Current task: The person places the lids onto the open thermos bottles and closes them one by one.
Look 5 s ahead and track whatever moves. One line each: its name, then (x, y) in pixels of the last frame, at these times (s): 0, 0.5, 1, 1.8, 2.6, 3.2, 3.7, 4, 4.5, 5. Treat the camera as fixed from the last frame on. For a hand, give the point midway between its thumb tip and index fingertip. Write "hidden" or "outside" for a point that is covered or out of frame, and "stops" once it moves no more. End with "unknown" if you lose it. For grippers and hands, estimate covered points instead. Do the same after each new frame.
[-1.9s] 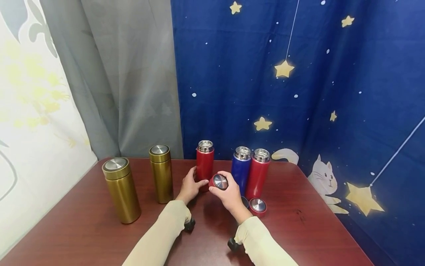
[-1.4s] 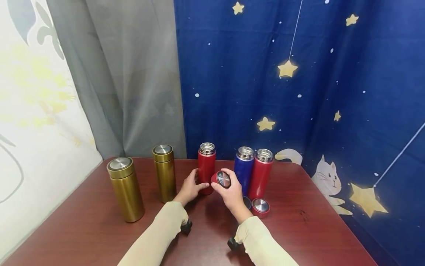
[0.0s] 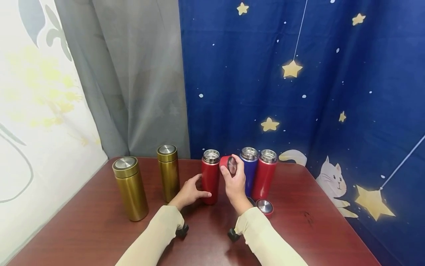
red lid with steel top: (229, 166) (223, 158) (217, 154) (212, 154) stops
left hand: (205, 184) (207, 186) (206, 186) (206, 187) (210, 170) stops
right hand: (223, 161) (216, 153) (211, 149) (202, 151) (205, 156) (203, 156) (201, 155) (205, 154) stops

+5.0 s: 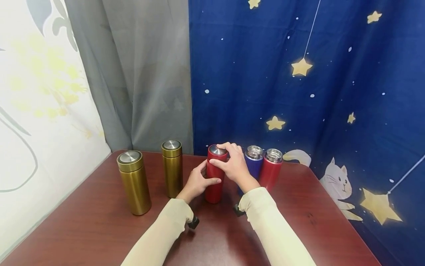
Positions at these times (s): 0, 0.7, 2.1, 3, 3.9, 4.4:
right hand: (210, 153) (207, 151) (209, 153) (220, 152) (214, 150) (215, 153)

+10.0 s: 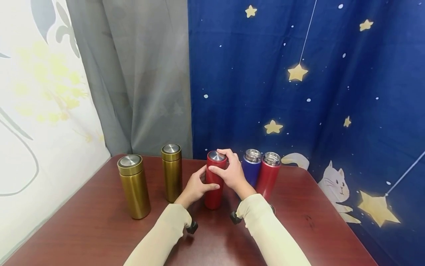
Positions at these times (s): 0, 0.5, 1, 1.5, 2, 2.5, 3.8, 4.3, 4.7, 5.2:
left hand: (212, 174) (213, 176) (212, 176) (212, 175) (212, 176) (211, 176) (209, 170) (204, 169) (202, 173) (208, 177)
right hand: (210, 159) (209, 159) (211, 159) (209, 160) (207, 160) (207, 160) (210, 154) (224, 175) (228, 189) (234, 206)

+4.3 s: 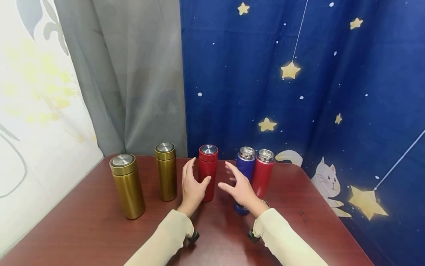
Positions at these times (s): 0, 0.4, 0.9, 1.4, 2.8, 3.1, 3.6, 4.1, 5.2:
blue thermos bottle: (245, 168) (245, 168) (245, 168) (245, 168) (243, 172) (240, 174) (239, 176) (238, 181) (237, 186)
blue lid with black top: (240, 209) (240, 209) (240, 209) (243, 206) (245, 211) (247, 209) (252, 198) (257, 181) (250, 162)
left hand: (199, 167) (197, 171) (203, 176) (219, 175) (238, 175) (236, 176) (234, 179) (233, 183) (233, 189)
right hand: (218, 173) (222, 187) (228, 204) (236, 206) (240, 212) (241, 209) (246, 198) (253, 180) (246, 158)

